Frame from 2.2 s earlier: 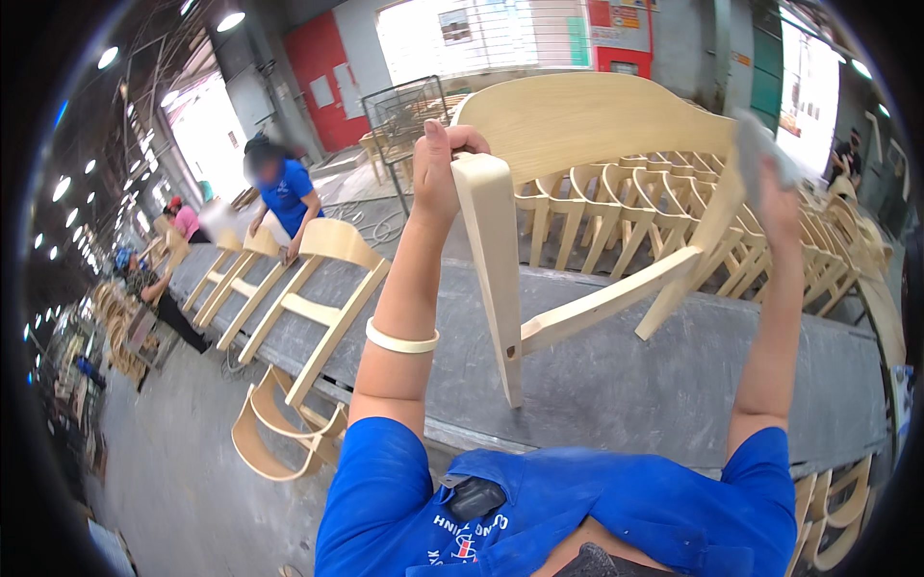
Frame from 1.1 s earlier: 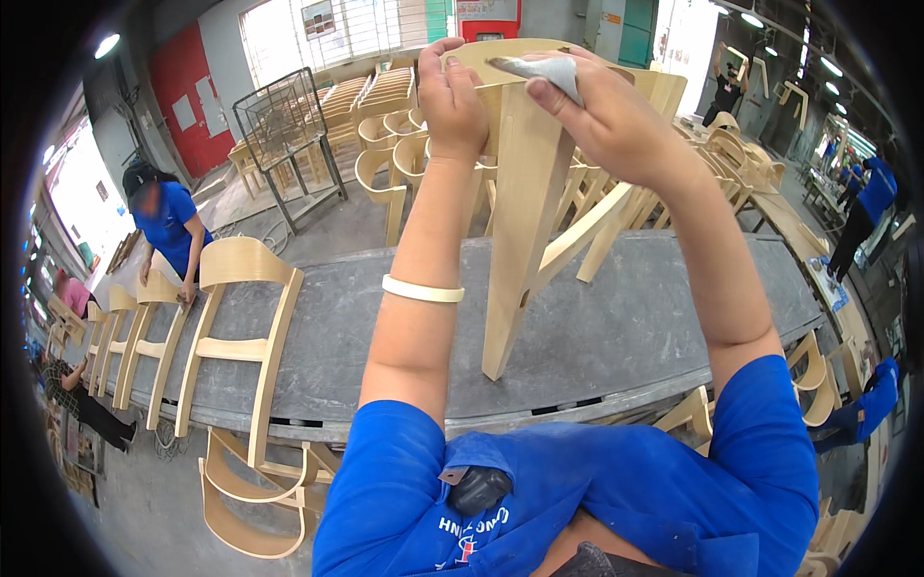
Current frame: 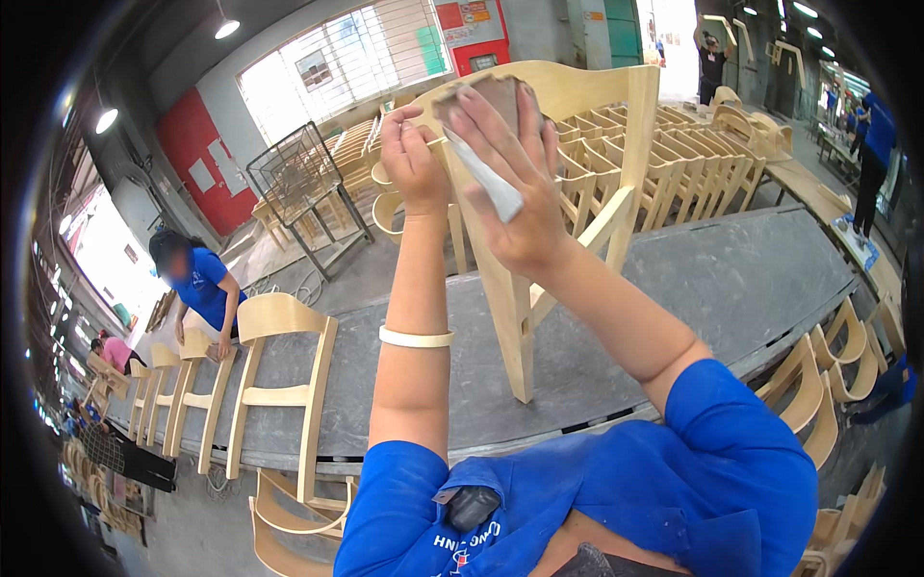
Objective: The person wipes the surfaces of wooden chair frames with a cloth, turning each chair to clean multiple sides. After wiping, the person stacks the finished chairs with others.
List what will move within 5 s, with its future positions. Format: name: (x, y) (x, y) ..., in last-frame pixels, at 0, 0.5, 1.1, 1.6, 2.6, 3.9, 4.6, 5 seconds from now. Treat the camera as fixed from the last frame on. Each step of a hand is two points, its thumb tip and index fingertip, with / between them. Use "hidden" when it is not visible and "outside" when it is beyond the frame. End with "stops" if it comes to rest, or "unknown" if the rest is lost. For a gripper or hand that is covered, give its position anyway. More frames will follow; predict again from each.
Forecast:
light wooden chair back frame: (556, 195) (561, 189) (566, 185) (566, 187) (548, 200) (560, 183) (583, 176) (523, 191)
grey wiping cloth: (487, 144) (523, 188) (520, 172) (542, 184) (414, 103) (503, 216) (475, 120) (511, 310)
left hand: (404, 126)/(418, 112) (403, 126)/(417, 112) (398, 124)/(414, 111) (406, 121)/(420, 108) (416, 108)/(412, 99) (392, 107)/(407, 111) (410, 142)/(398, 130) (380, 123)/(373, 118)
right hand: (479, 205)/(471, 146) (505, 217)/(500, 156) (496, 217)/(497, 157) (512, 208)/(513, 143) (386, 106)/(422, 108) (481, 269)/(477, 207) (436, 173)/(444, 93) (526, 347)/(496, 319)

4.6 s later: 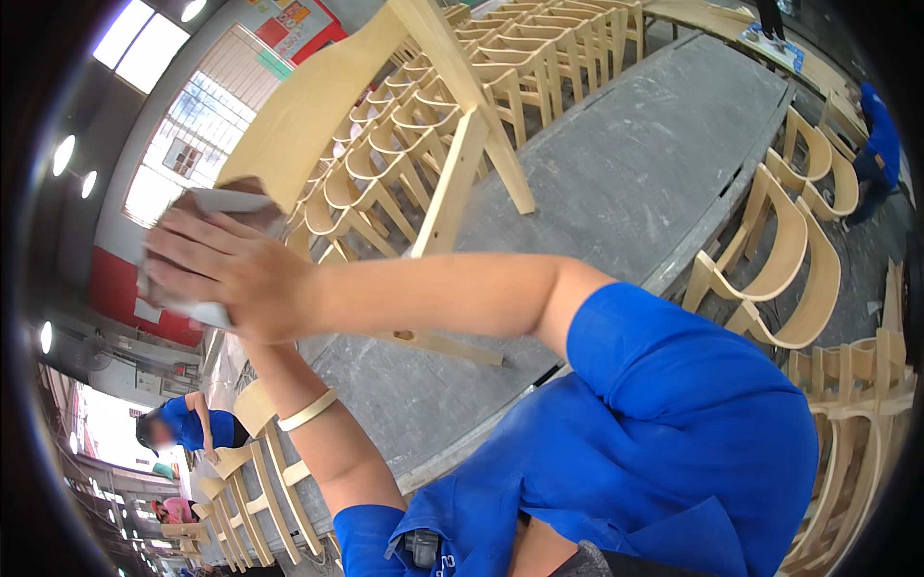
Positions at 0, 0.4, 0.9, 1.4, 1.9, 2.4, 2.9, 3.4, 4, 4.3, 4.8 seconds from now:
light wooden chair back frame: (383, 166) (355, 204) (361, 267) (305, 279) (343, 304) (308, 337) (279, 353) (292, 392) (362, 483) (399, 480) outside
grey wiping cloth: (209, 252) (407, 321) (523, 325) (442, 220) (394, 212) (453, 212) (500, 250) (534, 282) (566, 286) (659, 250) (726, 538)
left hand: (225, 249)/(213, 243) (208, 232)/(202, 230) (184, 243)/(189, 233) (221, 259)/(222, 260) (253, 281)/(217, 286) (209, 417)/(180, 408) (271, 488)/(206, 460) (336, 556)/(254, 537) outside/(187, 528) outside/(228, 573) outside
right hand: (219, 317)/(164, 275) (441, 346)/(397, 339) (521, 334)/(517, 322) (444, 213)/(435, 200) (355, 229)/(360, 211) (419, 223)/(416, 206) (461, 267)/(454, 247) (501, 296)/(486, 274) (608, 298)/(558, 270) (685, 245)/(651, 220) (708, 548)/(730, 514)

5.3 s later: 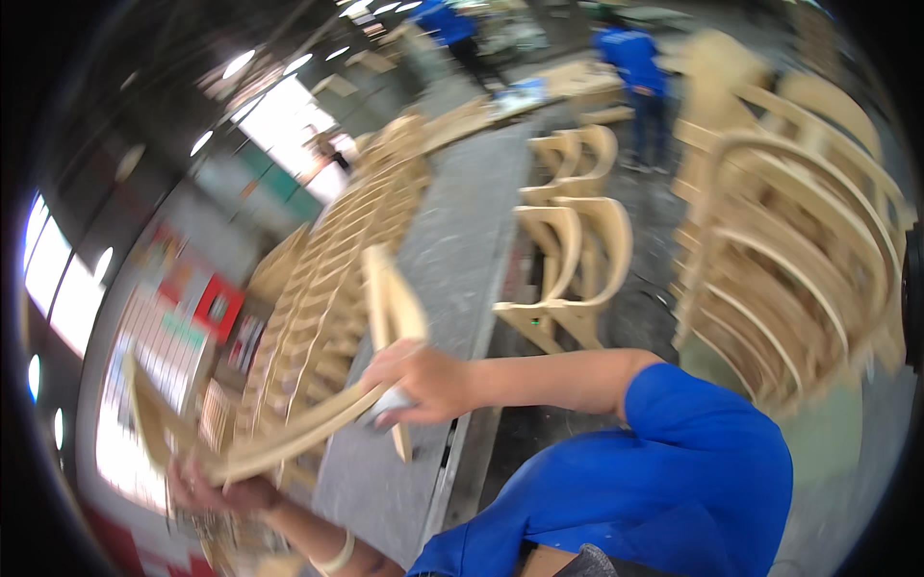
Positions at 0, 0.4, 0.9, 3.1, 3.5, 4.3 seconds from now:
light wooden chair back frame: (282, 426) (280, 414) (276, 398) hidden hidden hidden
grey wiping cloth: (390, 401) (338, 429) (305, 442) hidden hidden hidden
left hand: (225, 493)/(189, 449) (228, 452)/(204, 456) (320, 415)/(328, 405) unknown
right hand: (384, 422)/(377, 393) (335, 431)/(346, 406) (295, 444)/(312, 419) unknown

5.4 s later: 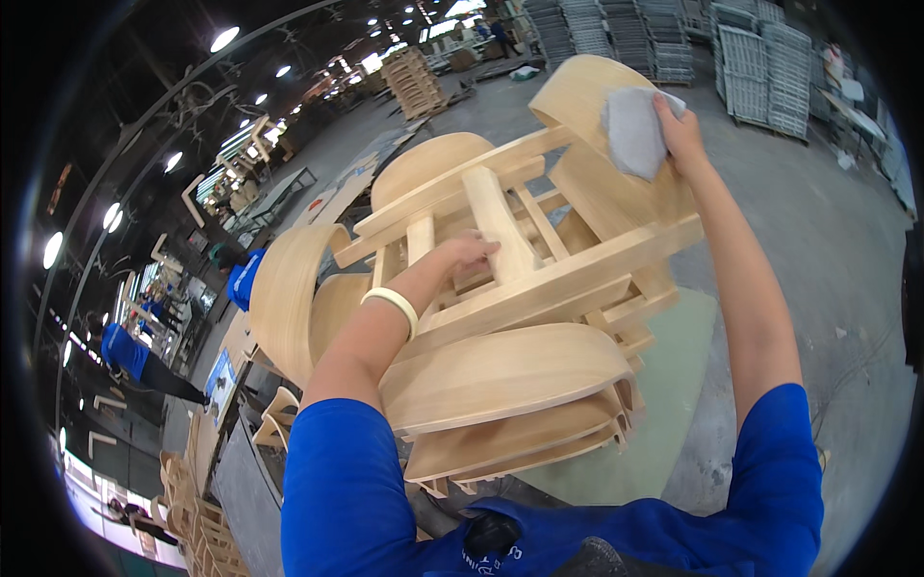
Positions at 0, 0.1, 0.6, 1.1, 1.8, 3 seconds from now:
light wooden chair back frame: (534, 209) (525, 212) (485, 225) (476, 237) (453, 254) (438, 281)
grey wiping cloth: (637, 130) (641, 132) (669, 131) (641, 281) (628, 255) (747, 309)
left hand: (500, 244)/(491, 242) (487, 260)/(471, 243) (386, 376)/(376, 348) (391, 371)/(378, 345) (394, 368)/(381, 343) (295, 428)/(291, 408)
right hand: (653, 95)/(647, 105) (655, 96)/(649, 106) (704, 113)/(693, 114) (665, 259)/(642, 252) (656, 237)/(637, 229) (762, 298)/(745, 284)

